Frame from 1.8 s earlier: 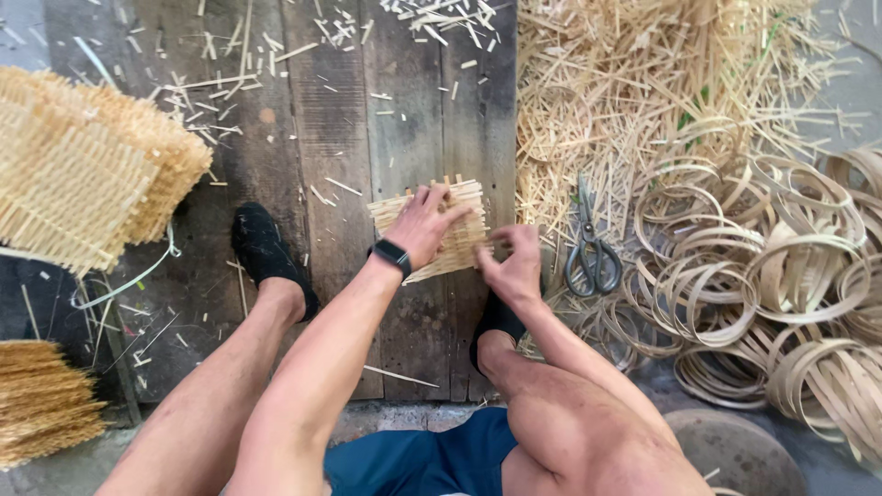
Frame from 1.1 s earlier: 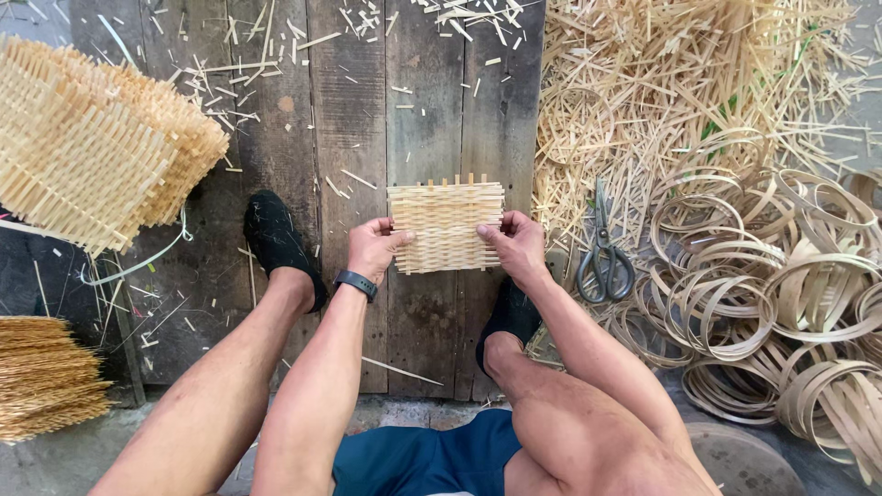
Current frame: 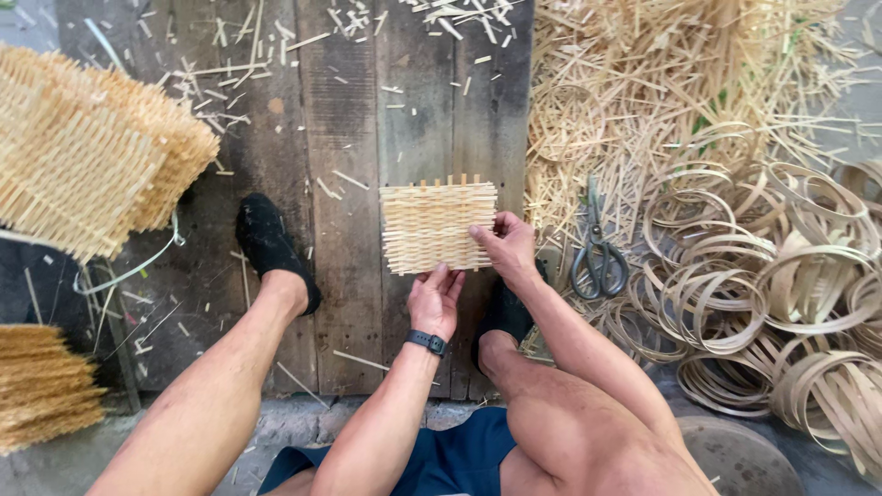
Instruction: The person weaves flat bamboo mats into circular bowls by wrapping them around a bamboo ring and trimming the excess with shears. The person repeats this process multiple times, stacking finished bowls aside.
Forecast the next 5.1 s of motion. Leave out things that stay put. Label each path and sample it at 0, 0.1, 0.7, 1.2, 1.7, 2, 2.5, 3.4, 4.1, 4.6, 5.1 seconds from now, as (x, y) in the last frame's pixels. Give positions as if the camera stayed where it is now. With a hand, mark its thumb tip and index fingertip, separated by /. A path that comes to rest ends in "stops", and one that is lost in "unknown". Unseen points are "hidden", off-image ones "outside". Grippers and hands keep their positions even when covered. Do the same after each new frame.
bamboo ring: hidden hidden hidden (602, 193) (525, 305) (506, 306) (501, 290) (485, 275) (467, 253) (444, 233) (444, 222)
left hand: (441, 266)/(437, 262) (442, 267)/(438, 260) (475, 310)/(473, 305) (581, 235)/(583, 212) (501, 211)/(509, 248) (469, 193)/(494, 266) (471, 203)/(489, 242) (468, 217)/(452, 237) (425, 208)/(439, 219) (406, 229)/(405, 209) (405, 220)/(399, 211)
right hand: (472, 229)/(480, 224) (477, 225)/(486, 218) (587, 160)/(584, 165) (614, 217)/(613, 214) (521, 265)/(526, 250) (499, 266)/(492, 245) (486, 242)/(491, 226) (516, 221)/(534, 256) (514, 229)/(501, 234) (486, 220)/(491, 213) (483, 213)/(488, 207)

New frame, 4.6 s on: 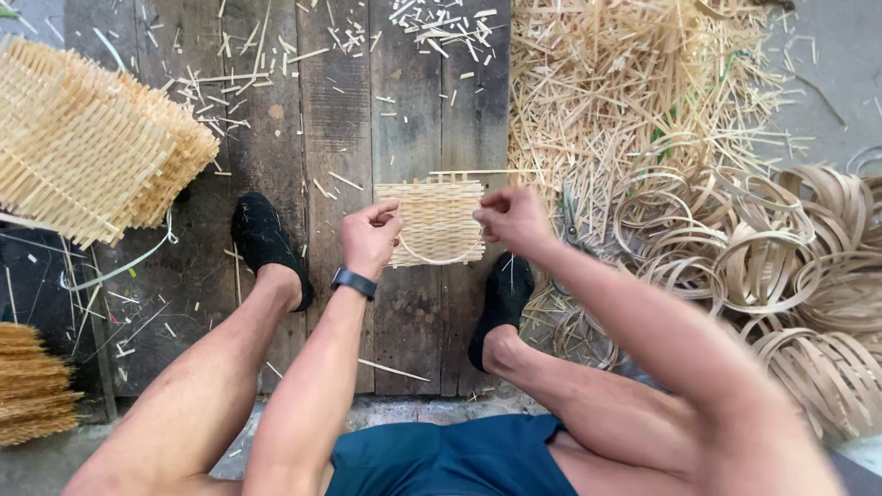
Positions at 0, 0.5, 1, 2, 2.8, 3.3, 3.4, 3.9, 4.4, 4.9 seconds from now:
woven bamboo mat: (431, 222) (431, 222) (431, 222) (431, 222) (446, 215) (446, 219) (454, 213) (449, 250) (444, 251) (444, 267)
bamboo ring: (437, 223) (435, 217) (432, 215) (436, 225) (447, 217) (443, 222) (447, 215) (438, 244) (432, 242) (430, 256)
left hand: (401, 220)/(400, 202) (398, 215)/(392, 206) (397, 215)/(392, 206) (401, 222)/(394, 217) (442, 182)/(439, 175) (438, 184)/(435, 176) (437, 183)/(434, 178) (432, 203)/(431, 202) (424, 204)/(424, 205) (400, 226)/(395, 223)
right hand: (477, 210)/(481, 205) (472, 208)/(477, 203) (467, 205)/(473, 201) (471, 215)/(475, 212) (436, 254)/(437, 263) (433, 255)/(433, 260) (439, 241)/(443, 247) (448, 207)/(450, 204) (460, 217)/(455, 211) (423, 212)/(433, 215)

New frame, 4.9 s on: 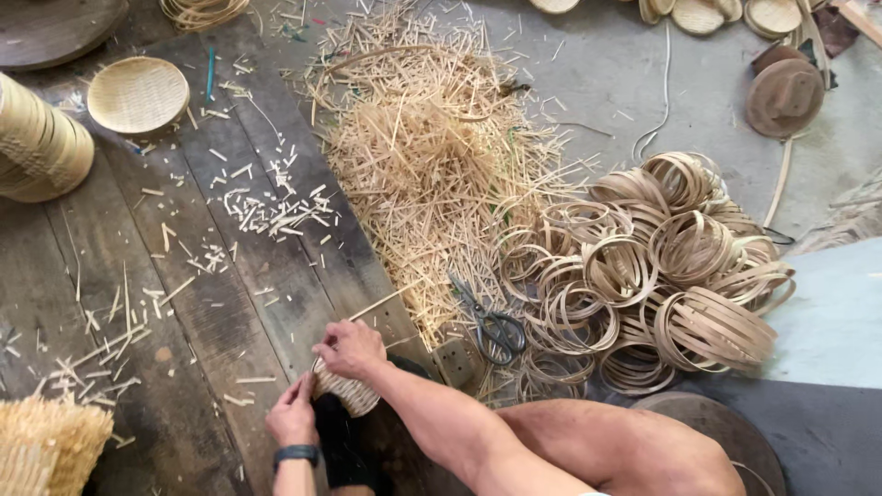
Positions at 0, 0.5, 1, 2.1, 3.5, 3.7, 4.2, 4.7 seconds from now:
woven bamboo mat: (347, 387) (333, 380) (332, 339) (335, 339) (343, 338) (344, 340) (340, 345) (341, 348)
bamboo ring: (346, 384) (332, 378) (331, 341) (339, 343) (348, 344) (347, 345) (346, 351) (349, 353)
round wooden mold with handle: hidden hidden (331, 342) (340, 345) (350, 341) (352, 342) (352, 350) (355, 351)
metal shears: (488, 322) (488, 322) (475, 311) (401, 315) (398, 320) (420, 309) (402, 323) (409, 321)
left hand: (308, 373)/(305, 372) (319, 364)/(312, 351) (335, 376)/(315, 355) (359, 364)/(318, 325) (354, 362)/(337, 321) (348, 368)/(339, 324) (375, 358)/(328, 337) (372, 362)/(329, 333)
right hand: (315, 350)/(328, 347) (430, 273)/(438, 270) (480, 339)/(495, 318) (419, 316)/(429, 301) (418, 327)/(433, 311) (433, 314)/(446, 304) (428, 321)/(434, 309) (428, 323)/(443, 314)

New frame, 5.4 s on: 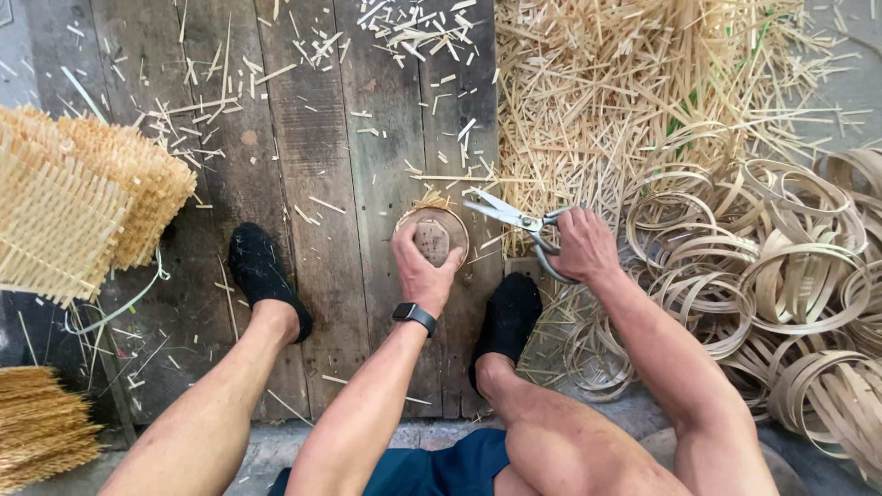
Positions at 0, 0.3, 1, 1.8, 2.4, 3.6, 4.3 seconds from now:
woven bamboo mat: (433, 237) (439, 239) (446, 242) (461, 237) (446, 255) (438, 250) (404, 250)
bamboo ring: (433, 241) (439, 239) (446, 242) (461, 237) (446, 255) (438, 247) (404, 250)
round wooden mold with handle: (433, 240) (444, 240) (453, 246) (457, 266) (446, 255) (446, 263) (480, 265)
metal shears: (529, 225) (513, 228) (503, 224) (571, 204) stops
left hand: (460, 250)/(415, 219) (458, 259)/(436, 219) (444, 269)/(464, 232) (452, 233)/(453, 222) (417, 267)/(428, 267) (432, 234)/(433, 229) (380, 215)/(379, 239)
right hand: (542, 243)/(564, 223) (534, 234)/(550, 227) (530, 236)/(547, 218) (480, 247)/(483, 240) (475, 254)/(477, 255) (431, 271)/(451, 266) (503, 262)/(481, 259)

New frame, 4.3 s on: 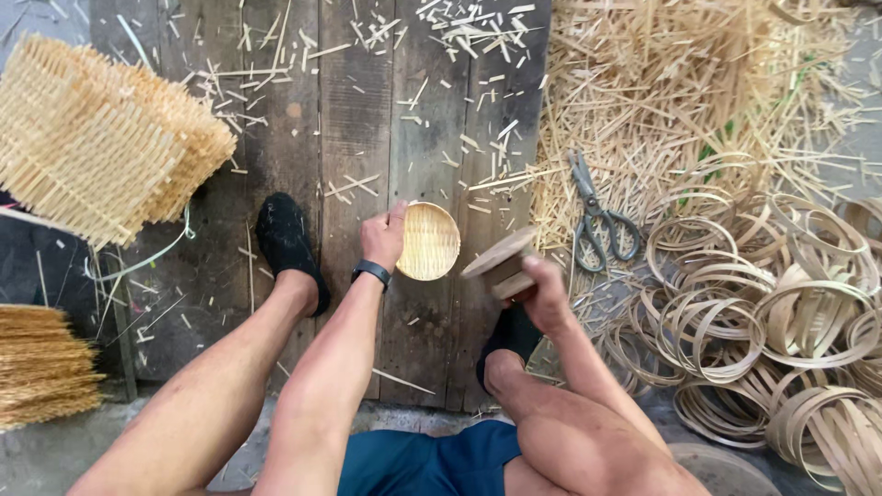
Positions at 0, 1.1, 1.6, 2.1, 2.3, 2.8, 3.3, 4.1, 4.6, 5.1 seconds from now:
woven bamboo mat: (426, 241) (399, 236) outside stops
bamboo ring: (426, 241) (399, 236) outside stops
round wooden mold with handle: (503, 263) (505, 276) (494, 278) (458, 240) (451, 236) (453, 231) hidden hidden hidden hidden
woven bamboo mat: (85, 158) (85, 158) (85, 158) (85, 158) (85, 158) outside (451, 228) (445, 234) stops
flat bamboo strip: (34, 220) (34, 220) (34, 220) (34, 220) (34, 220) outside (387, 204) (377, 219) stops
left hand: (404, 205)/(398, 229) (396, 268)/(394, 269) (435, 156)/(433, 144) (400, 213)/(381, 187) (227, 156)/(126, 99) (56, 125)/(68, 129) (481, 297)/(479, 260) (417, 240)/(404, 225) stops
right hand: (529, 262)/(504, 258) (524, 274)/(506, 266) (511, 274)/(507, 252) (483, 244)/(475, 235) (479, 250)/(473, 235) (490, 256)/(482, 248) (490, 236)/(496, 234) (486, 239)/(493, 223) stops

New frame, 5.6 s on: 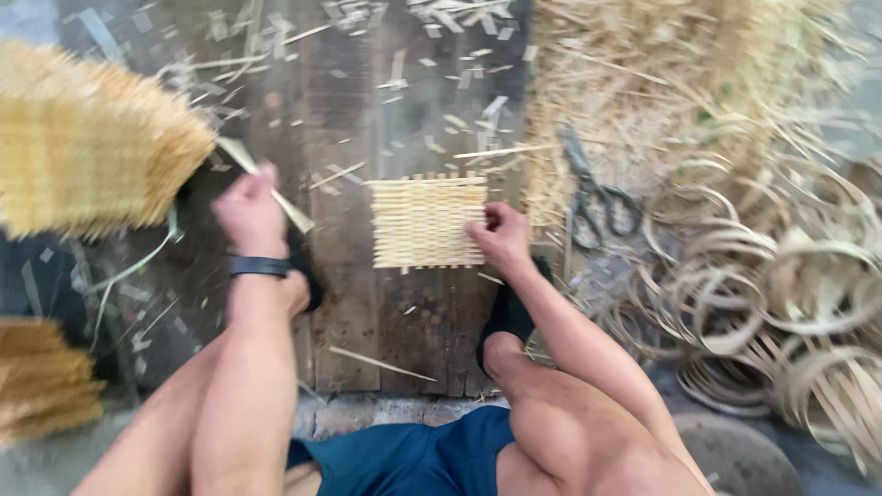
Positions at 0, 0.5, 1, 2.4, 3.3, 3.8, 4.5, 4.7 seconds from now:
bamboo ring: hidden hidden hidden (495, 334) (433, 212) (450, 248) (450, 238) (445, 222)
left hand: (278, 160)/(282, 172) (452, 249)/(458, 197) (458, 254)/(455, 204) (446, 210)/(449, 273) (354, 169)/(379, 187) (417, 188)/(415, 210) (409, 178)/(413, 205) (399, 172)/(412, 192)
right hand: (469, 223)/(476, 211) (471, 221)/(482, 209) (791, 179)/(817, 162) (468, 288)/(479, 279) (511, 178)/(483, 208) (477, 184)/(496, 224) (481, 173)/(501, 207) (485, 180)/(481, 202)

